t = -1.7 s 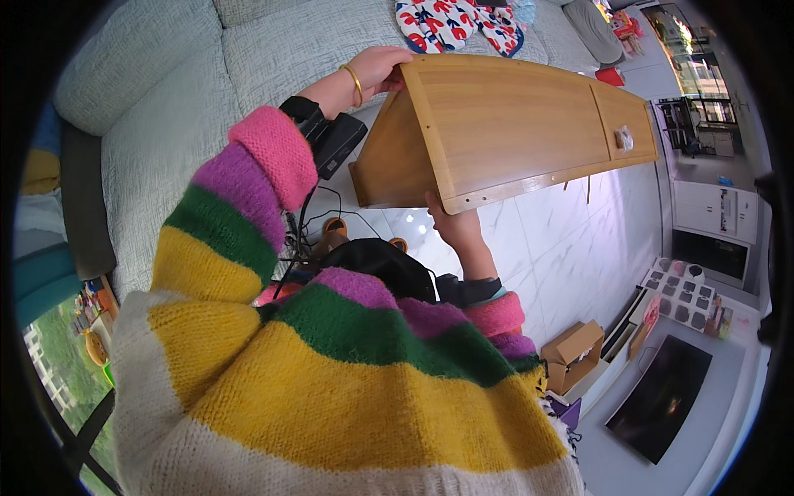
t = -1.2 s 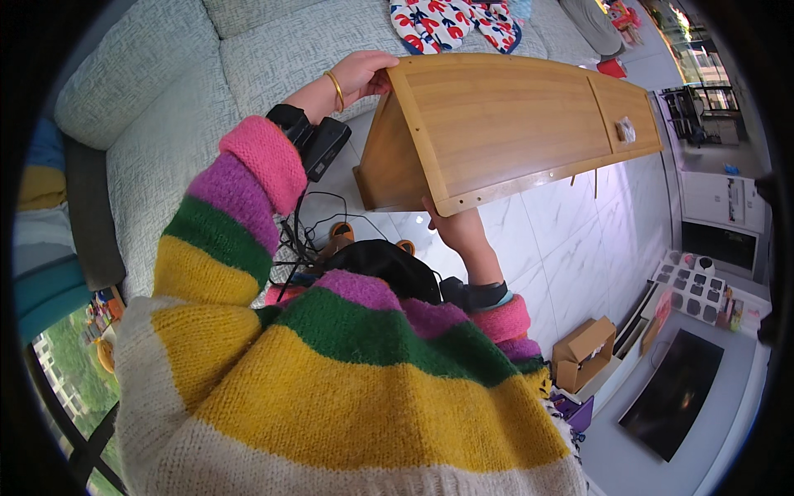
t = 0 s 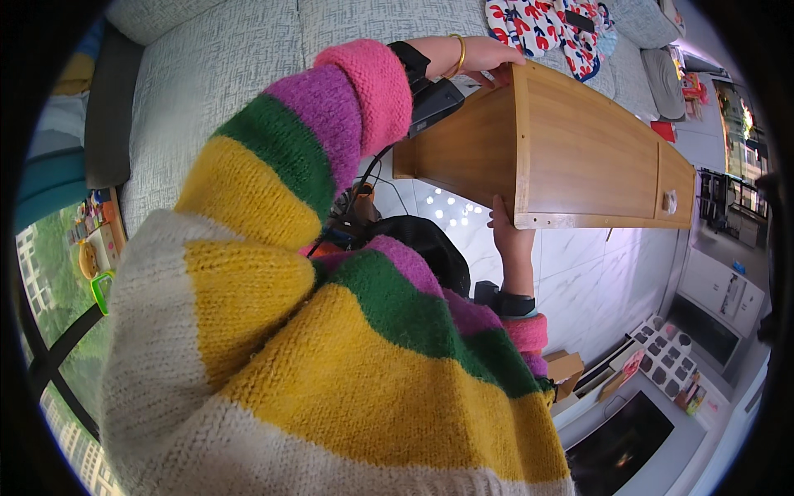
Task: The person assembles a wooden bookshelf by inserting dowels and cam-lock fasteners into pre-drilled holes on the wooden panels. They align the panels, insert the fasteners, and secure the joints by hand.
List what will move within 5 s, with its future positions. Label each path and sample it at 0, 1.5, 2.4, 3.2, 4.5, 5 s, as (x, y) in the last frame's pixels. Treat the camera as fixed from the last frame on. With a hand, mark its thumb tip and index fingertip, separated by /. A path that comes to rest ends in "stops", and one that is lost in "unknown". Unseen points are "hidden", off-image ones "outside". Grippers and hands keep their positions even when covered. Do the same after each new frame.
wooden bookshelf frame: (589, 155) (589, 156) (589, 155) (571, 136) (549, 124) (543, 115)
wooden shelf board: (465, 146) (466, 146) (463, 146) (465, 179) (469, 180) (457, 160)
left hand: (525, 61)/(521, 73) (523, 59)/(520, 68) (518, 54)/(520, 60) (482, 24)/(477, 27) outside outside
right hand: (496, 197)/(497, 205) (494, 193)/(493, 204) (499, 191)/(502, 198) (468, 230)/(476, 212) (433, 227)/(438, 219) (419, 160)/(419, 157)

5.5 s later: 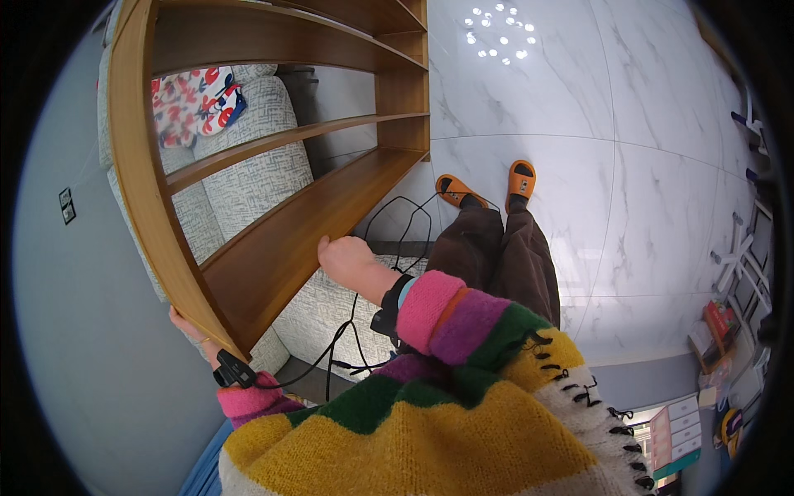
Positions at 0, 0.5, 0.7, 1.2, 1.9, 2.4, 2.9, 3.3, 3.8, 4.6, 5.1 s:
wooden shelf board: (310, 226) (310, 229) (311, 230) (311, 238) (312, 233) (313, 234) (313, 241) (313, 235) stops
right hand: (330, 256)/(331, 246) (330, 259)/(332, 253) (331, 260)/(334, 253) (332, 262)/(336, 256) (333, 258)/(337, 254) (334, 259)/(338, 256) (335, 262)/(340, 262) (335, 258)/(340, 258) (335, 258)/(340, 256) stops

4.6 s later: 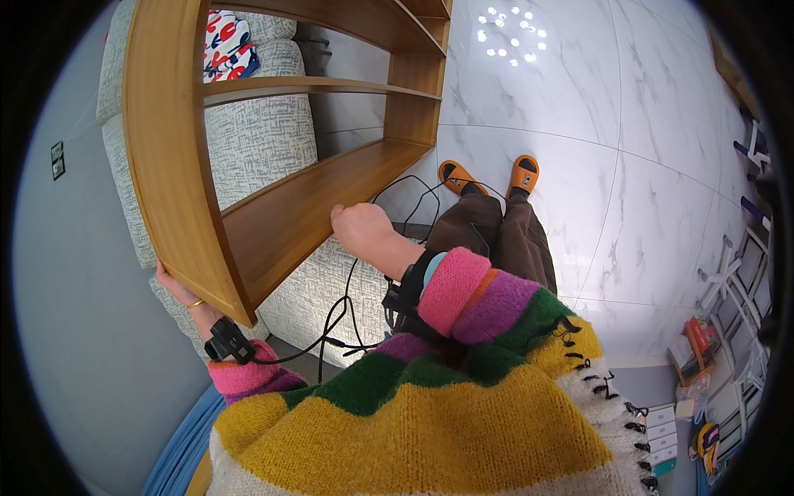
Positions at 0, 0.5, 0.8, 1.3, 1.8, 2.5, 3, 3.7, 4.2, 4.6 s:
wooden bookshelf frame: (300, 15) (298, 17) (299, 18) (301, 18) (301, 19) (299, 20) (300, 21) (300, 21) (302, 20) (189, 102)
right hand: (342, 225)/(347, 225) (343, 226)/(347, 221) (343, 226)/(347, 225) (343, 227)/(348, 226) (343, 225)/(348, 221) (342, 222)/(347, 218) (340, 217)/(346, 214) stops

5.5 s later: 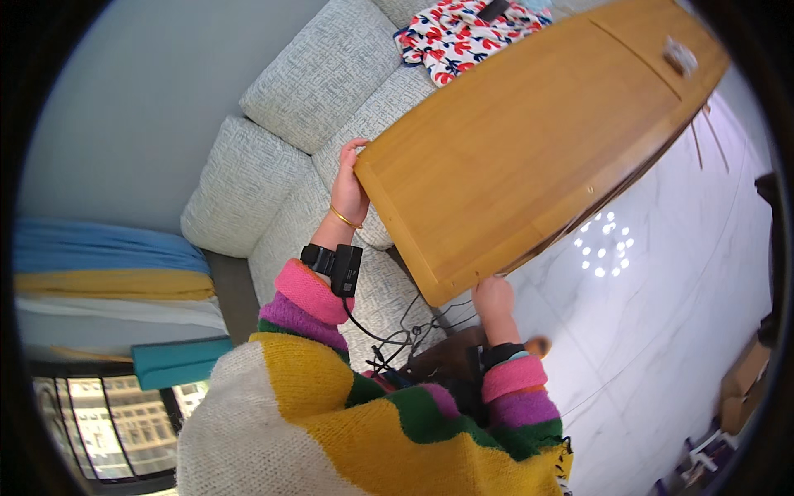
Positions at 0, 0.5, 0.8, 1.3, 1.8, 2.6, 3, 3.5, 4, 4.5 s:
wooden shelf board: (511, 264) (474, 259) (468, 245) (437, 236) (440, 235) (442, 242) (434, 237) (436, 251) hidden hidden
left hand: (350, 148)/(364, 139) (376, 148)/(390, 136) (383, 147)/(400, 136) (385, 150)/(405, 141) (383, 159)/(403, 144) (386, 157)/(402, 152) (378, 155)/(396, 148) stops
right hand: (472, 279)/(481, 273) (489, 285)/(497, 262) (492, 282)/(495, 260) (495, 294)/(488, 277) (503, 301)/(495, 292) (479, 314)/(484, 312) (498, 302)/(497, 299) (492, 299)/(490, 295) (486, 300)/(484, 298) (493, 292)/(488, 299)

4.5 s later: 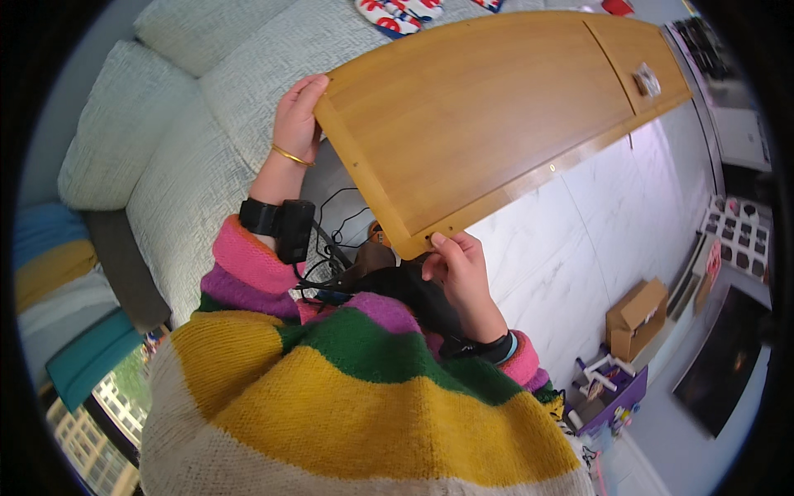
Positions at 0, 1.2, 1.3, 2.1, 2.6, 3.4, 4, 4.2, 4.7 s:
wooden bookshelf frame: (502, 105) (502, 96) (501, 95) (505, 97) (503, 104) (517, 100) (513, 93) (503, 99) (513, 102)
left hand: (319, 78)/(330, 77) (297, 79)/(336, 77) (296, 80)/(337, 77) (326, 76)/(340, 76) (352, 94)/(341, 82) (337, 111)/(325, 94) (326, 119)/(318, 104) (337, 113)/(326, 98) (337, 118)/(326, 102)
right hand: (432, 234)/(424, 240) (431, 246)/(427, 236) (432, 245)/(428, 236) (437, 239)/(432, 235) (428, 238)/(424, 234) (419, 249)/(417, 241) (649, 83)/(653, 81) (635, 75)/(640, 75) (638, 87)/(639, 85)

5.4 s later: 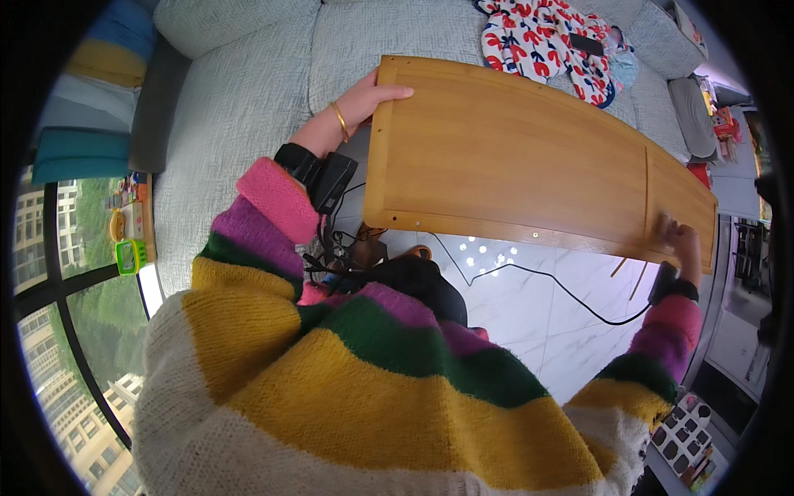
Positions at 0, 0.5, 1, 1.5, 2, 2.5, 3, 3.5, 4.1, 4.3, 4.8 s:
wooden bookshelf frame: (540, 161) (529, 155) (528, 156) (530, 163) (524, 172) (523, 172) (523, 176) (522, 177) (522, 177) (520, 177) (516, 179)
small clear bag of screws: (667, 229) (665, 219) (662, 213) stops
small metal screw: hidden hidden hidden (471, 318) (412, 325) hidden hidden hidden (410, 283) (409, 261) (404, 256)
left hand: (413, 89)/(408, 74) (424, 91)/(418, 71) (428, 91)/(432, 69) (429, 90)/(431, 71) (431, 88)/(439, 71) (436, 87)/(445, 71) (440, 89)/(450, 73) unknown
right hand: (671, 233)/(675, 237) (678, 226)/(682, 232) (703, 240)/(701, 244) (478, 305)/(475, 288) (422, 331)/(402, 317) (426, 286)/(445, 241) (412, 286)/(433, 236) (414, 286)/(431, 244) (418, 282)/(417, 257) (414, 268)/(411, 256) (408, 263)/(409, 260)

